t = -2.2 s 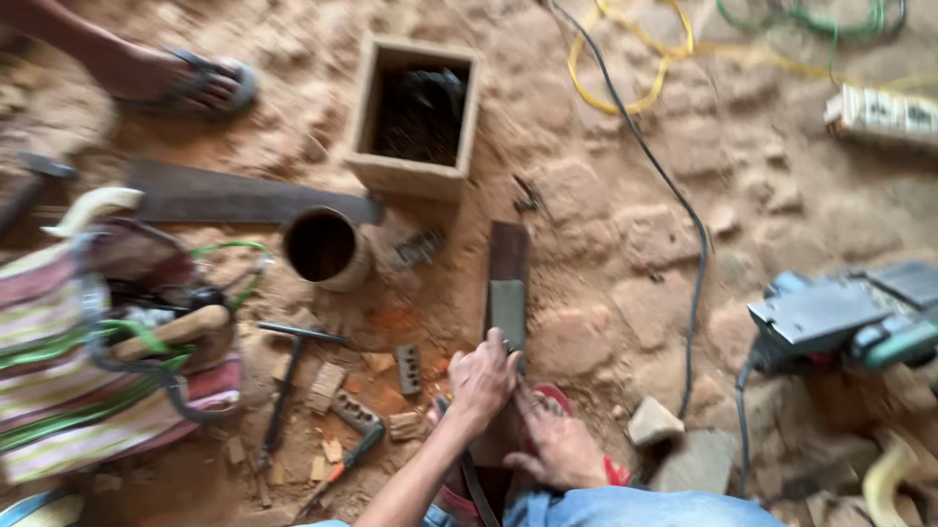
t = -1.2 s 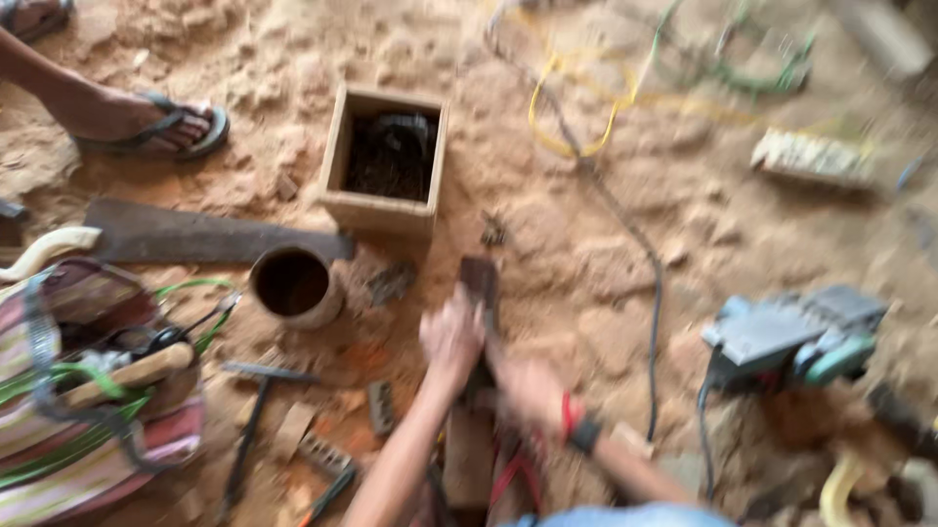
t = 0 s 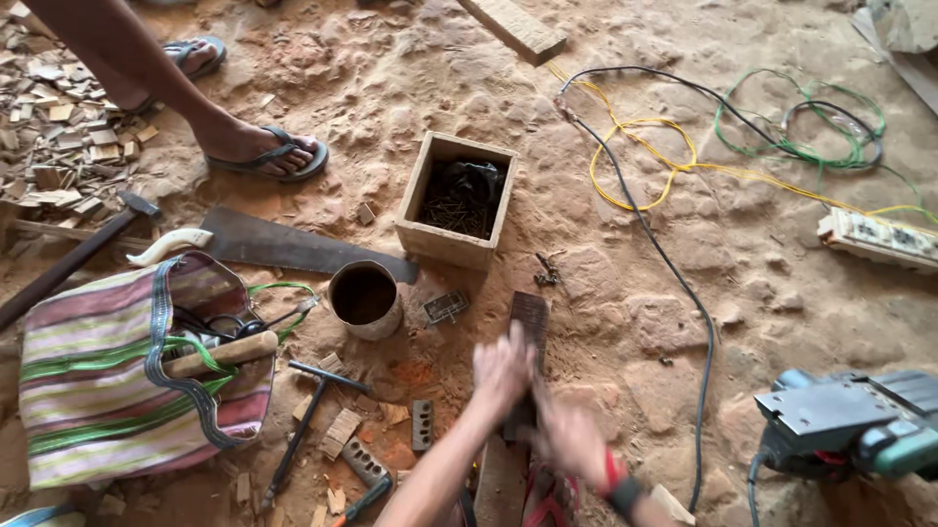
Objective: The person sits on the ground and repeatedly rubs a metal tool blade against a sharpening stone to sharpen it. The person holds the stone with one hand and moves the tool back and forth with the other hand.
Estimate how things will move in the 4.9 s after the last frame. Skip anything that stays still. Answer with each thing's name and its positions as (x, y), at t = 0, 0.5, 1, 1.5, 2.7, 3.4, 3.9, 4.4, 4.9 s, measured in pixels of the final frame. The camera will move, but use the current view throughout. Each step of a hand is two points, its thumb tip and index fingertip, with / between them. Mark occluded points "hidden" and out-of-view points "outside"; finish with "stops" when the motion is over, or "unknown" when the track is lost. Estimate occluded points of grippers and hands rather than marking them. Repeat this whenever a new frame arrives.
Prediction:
metal planer blade in holder: (522, 356) (525, 324) (520, 343) (516, 363) (523, 333) (521, 329) (519, 326) (517, 352) (515, 379)
left hand: (533, 348)/(516, 326) (537, 327)/(517, 310) (534, 337)/(513, 320) (529, 366)/(509, 344) (535, 335)/(515, 318) (530, 340)/(509, 321) (532, 329)/(513, 316) (532, 344)/(513, 324) (527, 384)/(507, 357)
right hand: (519, 437)/(537, 369) (524, 417)/(544, 352) (516, 428)/(538, 360) (510, 469)/(532, 393) (521, 431)/(543, 366) (516, 435)/(534, 365) (509, 428)/(533, 357) (513, 442)/(536, 375) (507, 491)/(529, 415)

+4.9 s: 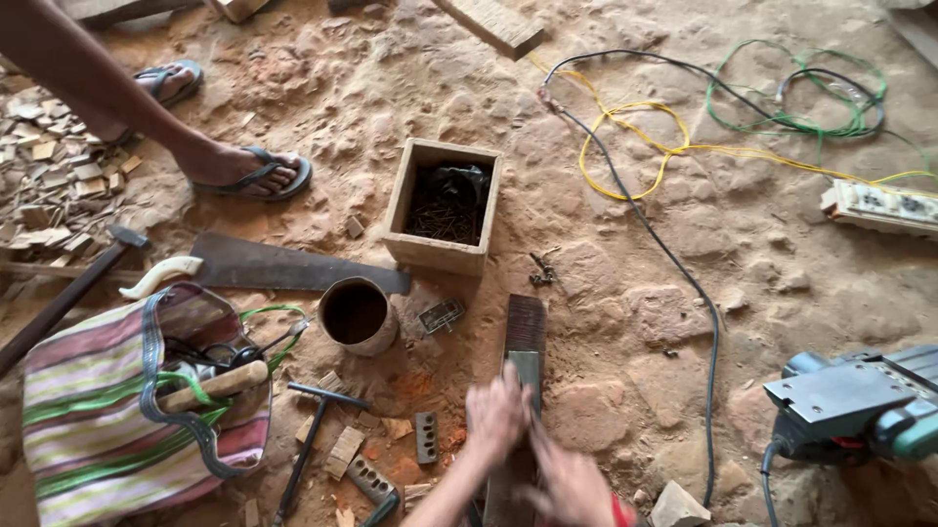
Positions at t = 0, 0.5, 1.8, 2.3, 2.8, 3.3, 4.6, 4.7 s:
metal planer blade in holder: (519, 381) (519, 410) (516, 340) (515, 366) (514, 395) (513, 425) (507, 383) (509, 337)
left hand: (531, 385)/(509, 358) (531, 415)/(509, 388) (527, 337)/(508, 328) (532, 375)/(506, 349) (531, 412)/(509, 393) (529, 427)/(506, 410) (522, 384)/(497, 370) (522, 337)/(497, 330)
right hand: (519, 495)/(536, 416) (517, 524)/(529, 435) (521, 438)/(538, 367) (532, 483)/(539, 406) (525, 515)/(533, 442) outside/(532, 454) (518, 495)/(532, 413) (519, 442)/(533, 370)

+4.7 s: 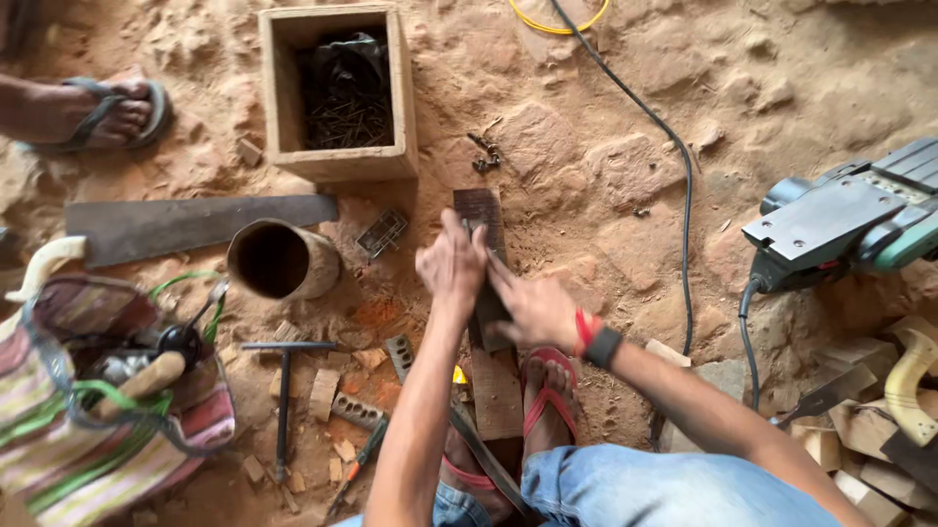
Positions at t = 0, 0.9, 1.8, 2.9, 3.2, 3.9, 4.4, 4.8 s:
metal planer blade in holder: (466, 231) (491, 334) hidden (480, 207) (494, 321) (483, 276) (475, 243) (486, 279)
left hand: (482, 227)/(453, 225) (506, 332)/(477, 316) (489, 211)/(456, 193) (494, 209)/(472, 199) (511, 319)/(483, 303) (491, 291)/(461, 280) (491, 230)/(464, 232) (387, 301)/(421, 265)
right hand: (498, 334)/(498, 260) (514, 438)/(516, 360) (496, 318)/(494, 239) (508, 314)/(514, 236) (514, 426)/(515, 348) (502, 399)/(507, 318) (541, 301)/(559, 227) (645, 371)/(593, 345)

